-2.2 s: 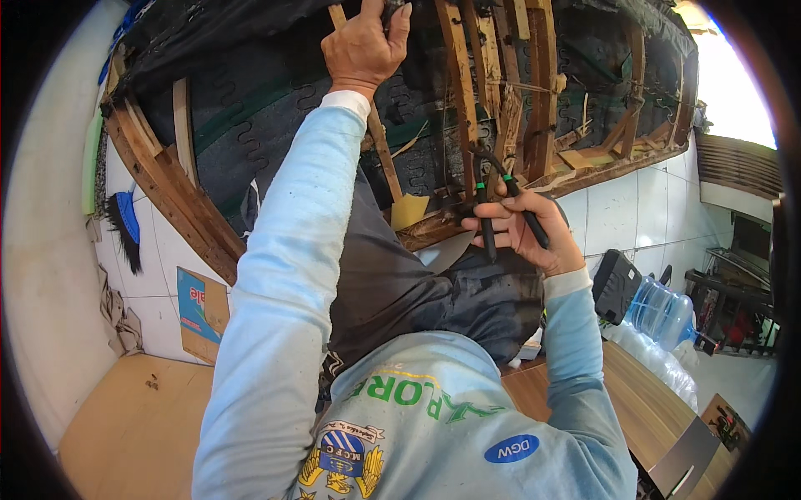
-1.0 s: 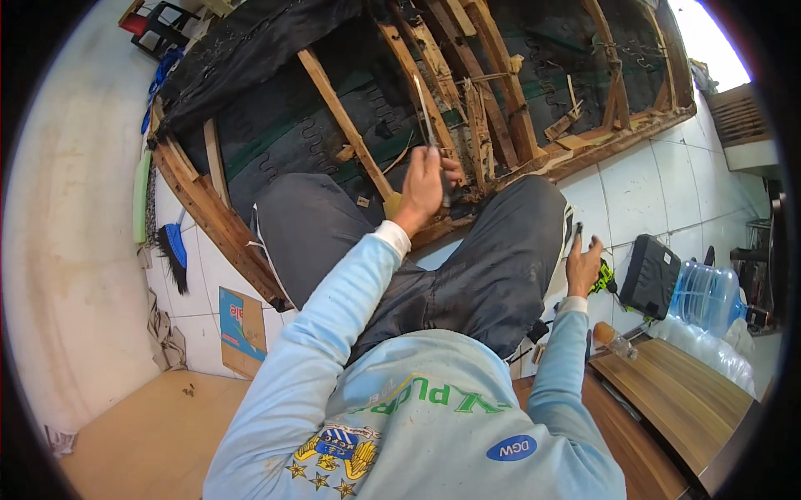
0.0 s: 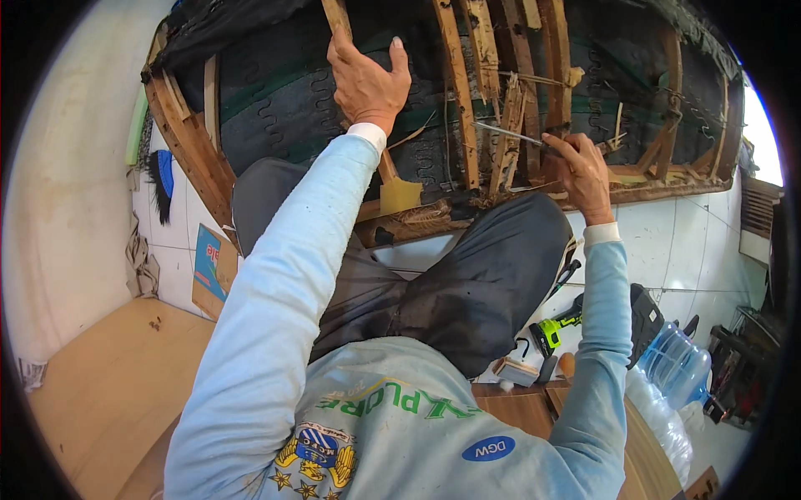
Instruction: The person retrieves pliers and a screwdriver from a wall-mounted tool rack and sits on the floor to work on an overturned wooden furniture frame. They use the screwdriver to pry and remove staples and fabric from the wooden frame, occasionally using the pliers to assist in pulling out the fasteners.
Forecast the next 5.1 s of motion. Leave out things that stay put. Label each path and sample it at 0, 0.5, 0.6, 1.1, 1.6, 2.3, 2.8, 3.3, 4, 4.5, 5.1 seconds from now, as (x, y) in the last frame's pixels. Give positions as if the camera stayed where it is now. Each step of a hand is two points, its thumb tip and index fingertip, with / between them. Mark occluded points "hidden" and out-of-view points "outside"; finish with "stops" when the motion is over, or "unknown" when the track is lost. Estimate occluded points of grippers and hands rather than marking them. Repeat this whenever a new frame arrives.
flathead screwdriver with black handle: (528, 139) (522, 123) (521, 123) (519, 143) (519, 147) (521, 140) (518, 141) (513, 148) (561, 134) (519, 150) (522, 144)
right hand: (560, 157)/(546, 135) (564, 128)/(543, 109) (563, 127)/(542, 108) (547, 159)/(538, 136) (548, 164)/(540, 141) (555, 153)/(540, 130) (540, 154)/(540, 135) (528, 162)/(539, 167) (559, 130)/(542, 128) (536, 179)/(538, 148) (545, 172)/(542, 142)

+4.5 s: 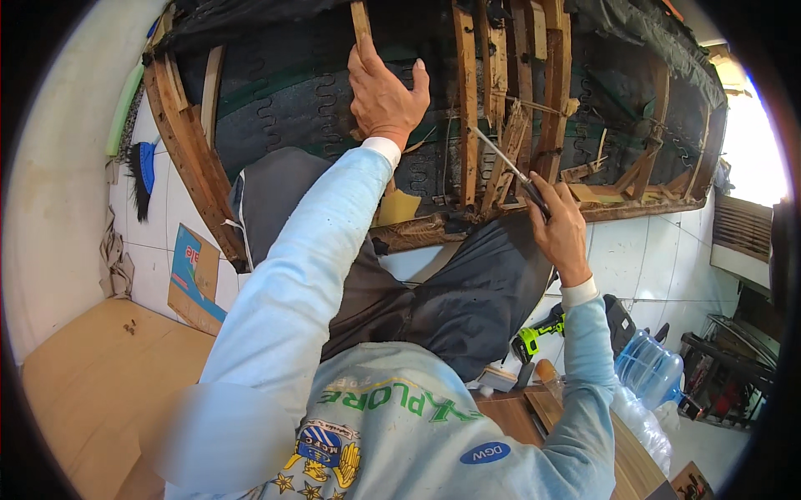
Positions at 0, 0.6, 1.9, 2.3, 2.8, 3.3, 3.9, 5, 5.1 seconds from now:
flathead screwdriver with black handle: (517, 172) (520, 167) (523, 135) (519, 159) (526, 144) (528, 140) (558, 155) (515, 192) (519, 193)
left hand: (420, 65)/(364, 35) (423, 67)/(367, 37) (423, 66)/(366, 36) (422, 68)/(365, 37) (421, 68)/(365, 35) (421, 69)/(366, 36) (421, 66)/(366, 35) (481, 155)/(467, 124) (484, 174)/(467, 129)
right hand: (531, 200)/(535, 172) (540, 194)/(538, 167) (556, 142)/(556, 126) (543, 177)/(545, 162) (567, 153)/(558, 140) (550, 144)/(565, 142) (543, 169)/(544, 158) (514, 224)/(528, 214) (514, 222)/(527, 213)

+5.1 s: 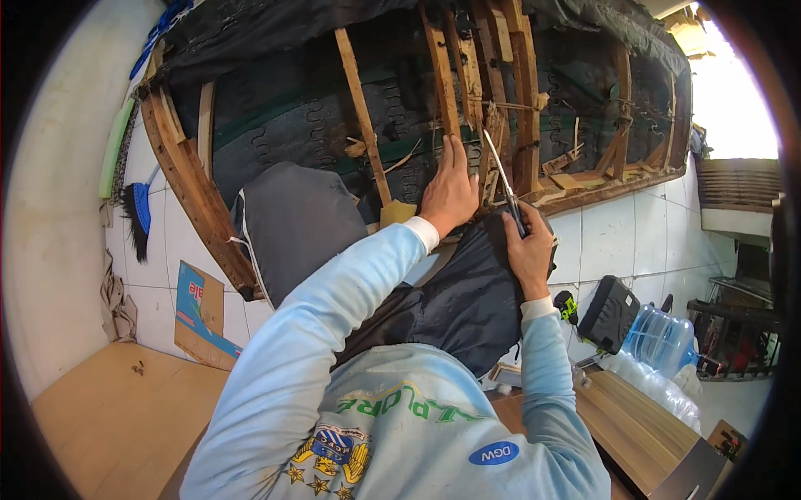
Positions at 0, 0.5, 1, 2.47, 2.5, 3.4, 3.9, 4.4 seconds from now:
flathead screwdriver with black handle: (507, 187) (493, 189) (488, 181) (482, 180) (484, 174) (468, 92) (467, 85) (516, 170)
left hand: (472, 176)/(451, 136) (463, 197)/(446, 145) (350, 41)/(314, 47) (357, 44)/(359, 62) (357, 45)/(357, 61) (358, 45)/(351, 59) (360, 44)/(347, 60) (443, 10)/outside
right hand: (506, 215)/(517, 205) (503, 214)/(510, 201) (494, 204)/(501, 194) (492, 208)/(495, 192) (490, 204)/(493, 186) (480, 118)/(482, 99) (478, 107)/(481, 97) (517, 196)/(522, 179)

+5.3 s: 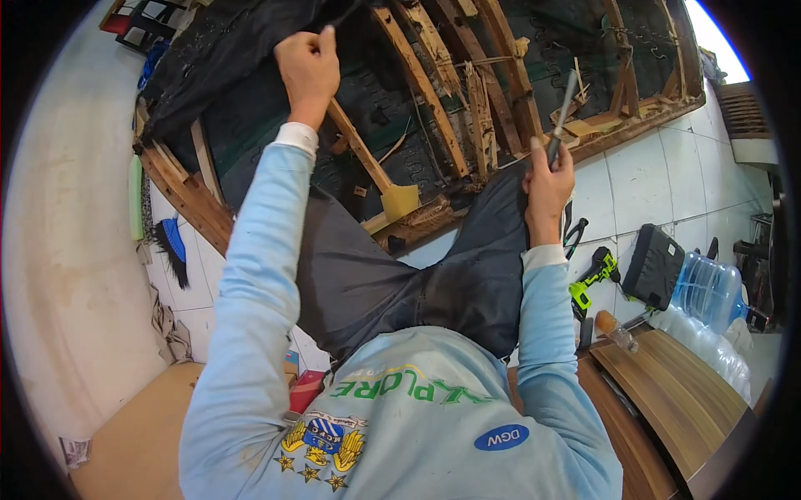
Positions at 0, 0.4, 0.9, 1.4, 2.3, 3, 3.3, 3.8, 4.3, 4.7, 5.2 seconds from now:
flathead screwdriver with black handle: (561, 122) (570, 176) (531, 133) (521, 119) (461, 166) (456, 160) (456, 150) (445, 133) (447, 143) (445, 155) (446, 153)
wooden sofa frame with black fabric: (425, 94) (411, 71) (380, 45) (371, 82) (376, 81) (376, 81) (376, 81) (371, 80) (380, 85) (353, 55) (365, 80)
left hand: (337, 28)/(321, 43) (301, 33)/(264, 48) (246, 22)/(238, 19) (243, 12)/(235, 14) (398, 155)/(391, 162) (324, 179)/(302, 164) (294, 152)/(280, 147) (302, 158)/(307, 167) (296, 163)/(301, 179) (297, 166)/(301, 184) (301, 158)/(303, 177)
right hand: (538, 144)/(536, 140) (556, 154)/(549, 154) (504, 131)/(501, 130) (499, 135)/(498, 139) (475, 186)/(479, 178) (482, 183)/(468, 159) (487, 164)/(462, 146) (482, 137)/(456, 128) (476, 153)/(457, 140) (470, 166)/(454, 152) (466, 163)/(465, 155)

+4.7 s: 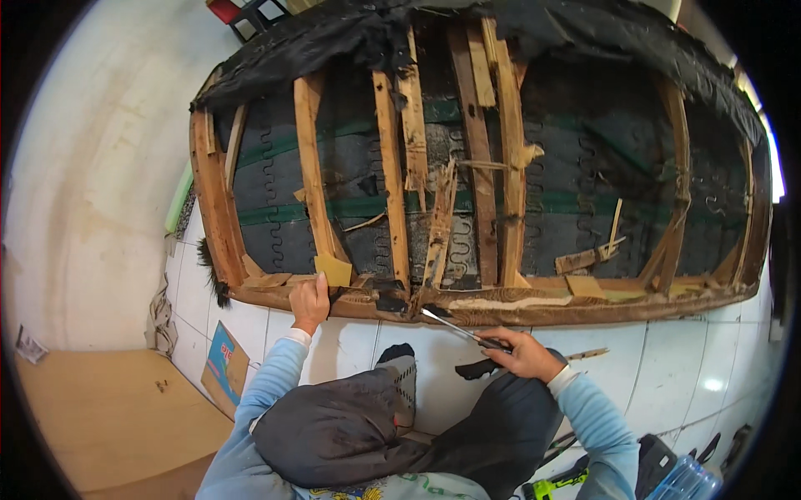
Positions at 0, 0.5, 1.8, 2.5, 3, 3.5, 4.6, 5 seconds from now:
flathead screwdriver with black handle: (468, 334) (472, 327) (475, 410) (502, 338) (497, 352) (485, 351) (476, 340) (476, 331)
wooden sofa frame with black fabric: (419, 175) (417, 216) (390, 253) stops
small black fabric scrap: (437, 310) (437, 310) (437, 310) (448, 308) (448, 357) (446, 397) stops
left hand: (321, 274)/(321, 289) (326, 269)/(326, 284) (443, 350)/(448, 342) (447, 318)/(446, 308) (304, 310)/(308, 299) (445, 309)/(427, 308) (386, 284)/(367, 260) (392, 292)/(384, 278)
right hand: (488, 355)/(478, 333) (487, 347)/(491, 336) (494, 388)/(469, 425) (498, 362)/(493, 364) (496, 377)/(498, 369) (492, 378)/(502, 362) (490, 361)/(490, 341) (492, 351)/(491, 339)

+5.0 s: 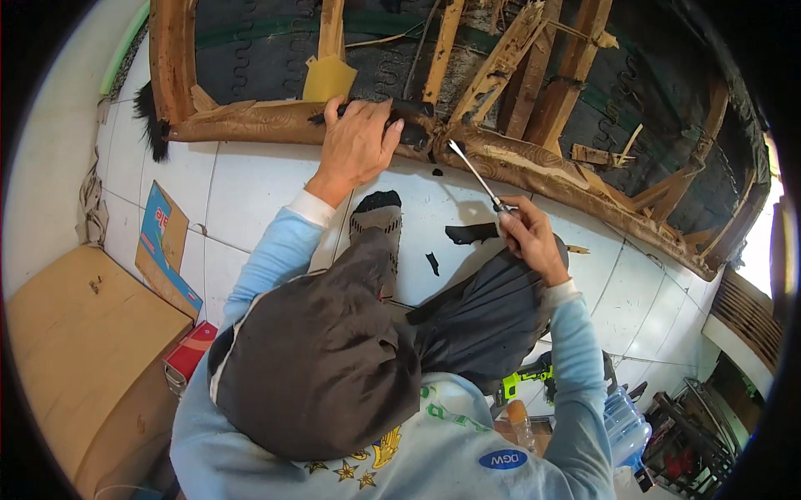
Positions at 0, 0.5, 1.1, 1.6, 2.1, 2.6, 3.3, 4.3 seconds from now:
flathead screwdriver with black handle: (488, 191) (511, 201) (497, 209) (497, 212) (487, 203) (493, 204) (503, 190) (445, 187)
left hand: (399, 125)/(387, 108) (473, 169)/(451, 148) (463, 162)/(466, 150) (444, 154)/(434, 154) (378, 160)/(374, 138) (354, 57)/(319, 32) (342, 44)/(338, 48) (340, 45)/(332, 49)
right hand: (505, 218)/(501, 204) (514, 232)/(521, 214) (502, 238)/(510, 220) (499, 238)/(506, 220) (498, 230)/(503, 207) (502, 229)/(508, 204) (514, 216)/(517, 192) (463, 214)/(462, 199)

